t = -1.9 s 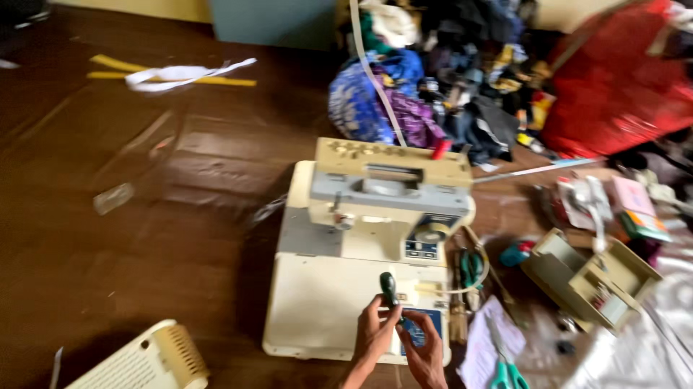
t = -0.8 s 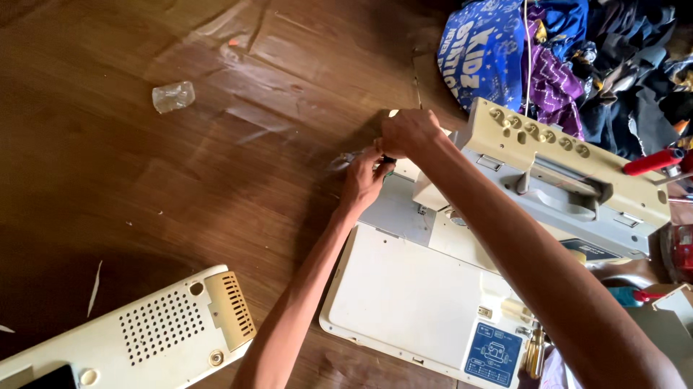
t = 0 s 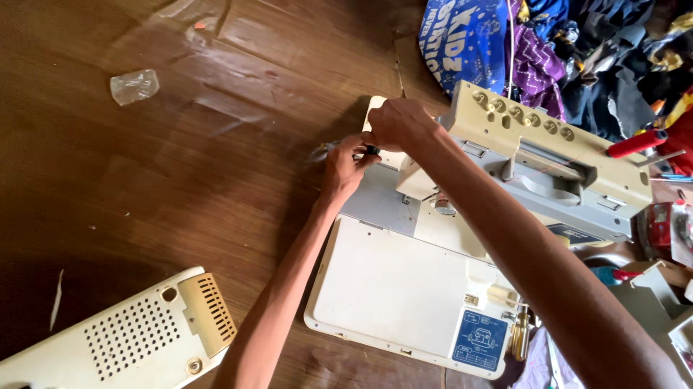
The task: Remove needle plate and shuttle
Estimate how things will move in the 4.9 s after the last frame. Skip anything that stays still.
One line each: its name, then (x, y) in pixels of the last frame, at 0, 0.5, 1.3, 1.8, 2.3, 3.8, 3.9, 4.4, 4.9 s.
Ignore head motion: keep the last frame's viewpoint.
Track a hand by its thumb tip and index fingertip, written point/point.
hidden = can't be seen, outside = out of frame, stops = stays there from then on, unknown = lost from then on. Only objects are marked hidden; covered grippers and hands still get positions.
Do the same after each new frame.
left hand: (382, 156)/(378, 144) (383, 161)/(384, 148) (383, 161)/(379, 154) (374, 162)/(374, 157) (381, 167)/(372, 155) (384, 167)/(375, 153) (385, 171)/(376, 152) (381, 167)/(377, 153) (380, 165)/(376, 149)
right hand: (358, 134)/(382, 132) (366, 138)/(388, 141) (371, 136)/(386, 142) (370, 142)/(378, 145) (369, 155)/(381, 150) (363, 175)/(367, 146) (373, 159)/(383, 143) (384, 159)/(374, 148) (387, 153)/(380, 143)

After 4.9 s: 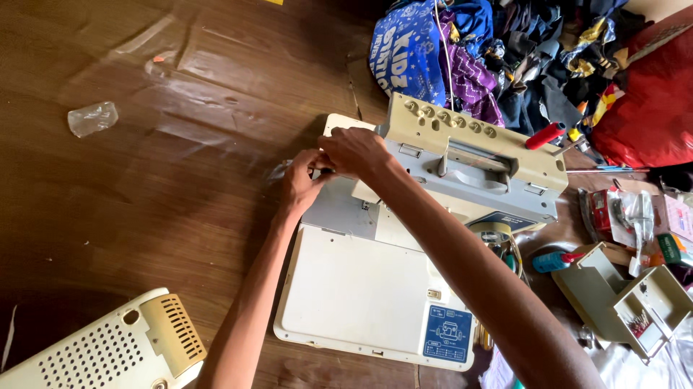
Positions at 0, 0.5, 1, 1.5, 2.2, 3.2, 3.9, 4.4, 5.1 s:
green-handled screwdriver: (324, 170) (325, 166) (327, 171) (327, 170) (328, 170) (315, 142) (417, 315) (402, 351) (321, 316)
left hand: (334, 174)/(329, 160) (332, 173)/(332, 162) (338, 182)/(332, 161) (330, 180)/(332, 164) (321, 184)/(321, 185) (325, 178)/(320, 178) (314, 259)/(311, 256) (294, 270)/(287, 262) (244, 270)/(239, 261)
right hand: (337, 163)/(331, 154) (332, 164)/(323, 155) (339, 162)/(332, 152) (338, 169)/(326, 159) (348, 168)/(329, 157) (323, 142)/(320, 124) (428, 273)/(420, 262) (389, 294)/(376, 294) (295, 267)/(288, 273)

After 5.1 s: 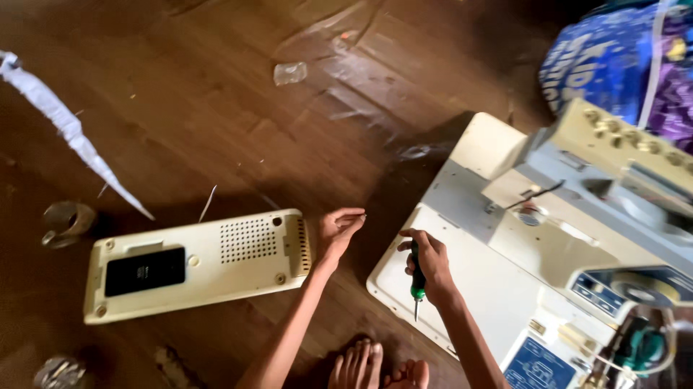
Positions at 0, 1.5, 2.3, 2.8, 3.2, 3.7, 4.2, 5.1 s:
green-handled screwdriver: (418, 281) (347, 289) (333, 282) (334, 282) (374, 291) (476, 277) (475, 269) (454, 199)
sewing machine hinged face cover: (518, 173) (518, 173) (518, 173) (518, 173) (518, 173) (520, 158) (518, 151) (519, 114)
left hand: (366, 218)/(363, 210) (267, 251)/(274, 229) (270, 237)/(272, 232) (254, 234)/(257, 225) (287, 216)/(291, 210) (526, 211)/(521, 126) (510, 192)/(546, 131) (453, 156)/(465, 170)
right hand: (411, 230)/(401, 234) (322, 245)/(319, 252) (309, 236)/(306, 244) (312, 234)/(308, 241) (364, 241)/(356, 245) (503, 229)/(501, 219) (496, 221)/(491, 215) (449, 192)/(456, 176)

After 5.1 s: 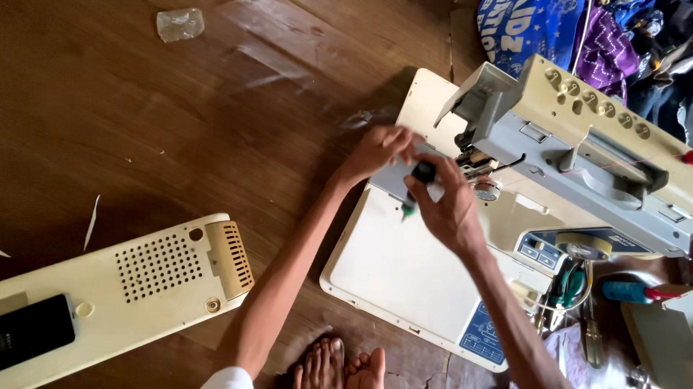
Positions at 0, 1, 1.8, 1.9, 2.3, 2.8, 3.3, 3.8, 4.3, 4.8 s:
green-handled screwdriver: (416, 189) (447, 147) (446, 149) (446, 148) (445, 149) (445, 149) (444, 154) (443, 155) stops
left hand: (409, 134)/(421, 147) (439, 156)/(438, 151) (439, 160)/(437, 152) (439, 158)/(438, 149) (437, 159)/(436, 150) (434, 159)/(437, 151) (433, 158)/(443, 145) (433, 159)/(443, 146) (447, 167)/(443, 142) (445, 165)/(441, 152)
right hand: (410, 181)/(415, 160) (451, 140)/(464, 123) (439, 133)/(463, 118) (438, 134)/(467, 122) (436, 131)/(468, 118) (437, 134)/(471, 123) (440, 142)/(461, 131) (457, 147)/(454, 136) (444, 150)/(458, 132) (444, 140)/(463, 141)

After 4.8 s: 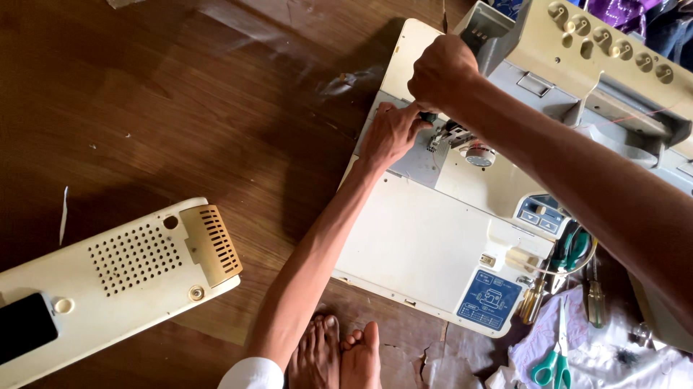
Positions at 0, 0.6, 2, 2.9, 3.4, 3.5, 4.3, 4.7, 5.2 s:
green-handled screwdriver: (426, 116) hidden hidden (417, 116) (421, 113) (423, 114) (422, 102) (426, 109) (425, 108)
left hand: (433, 122)/(427, 108) (428, 123)/(410, 128) (425, 126)/(409, 127) (422, 122)/(412, 113) (427, 123)/(420, 99) (430, 120)/(420, 105) (419, 117)/(423, 104) (421, 117)/(425, 103) (414, 118)/(424, 106)
right hand: (427, 92)/(450, 92) (414, 105)/(441, 105) (423, 103)/(437, 103) (429, 97)/(420, 102) (432, 100)/(421, 90) (428, 101)/(424, 91) (435, 96)/(411, 88) (431, 94)/(436, 83) (429, 94)/(444, 80)

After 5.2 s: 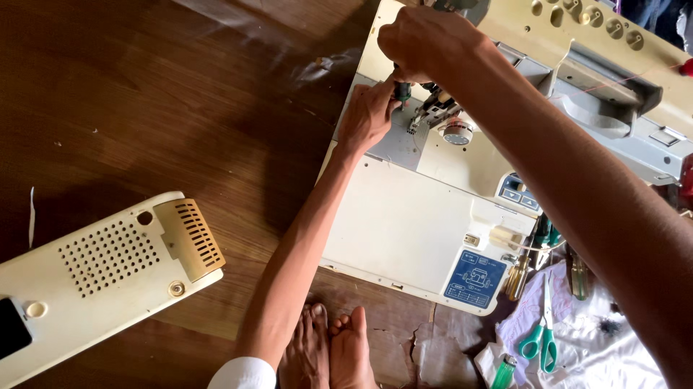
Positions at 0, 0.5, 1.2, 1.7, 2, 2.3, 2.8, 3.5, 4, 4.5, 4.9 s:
green-handled screwdriver: (402, 90) (401, 90) (401, 92) (401, 90) (399, 91) (402, 92) (399, 86) (436, 80) (441, 225) (442, 216) (434, 222)
left hand: (393, 101)/(402, 88) (395, 99)/(398, 92) (394, 99)/(397, 94) (404, 102)/(401, 78) (407, 105)/(399, 79) (409, 104)/(397, 98) (406, 100)/(396, 92) (394, 106)/(400, 106) (397, 110)/(400, 108) (395, 109)/(411, 98) (394, 108)/(395, 112)
right hand: (404, 74)/(418, 59) (398, 76)/(401, 49) (403, 78)/(414, 64) (408, 69)/(389, 75) (390, 82)/(407, 71) (380, 87)/(396, 65) (408, 74)/(378, 72) (460, 85)/(464, 48) (473, 235)/(484, 231) (470, 234)/(476, 231) (465, 239)/(472, 234)

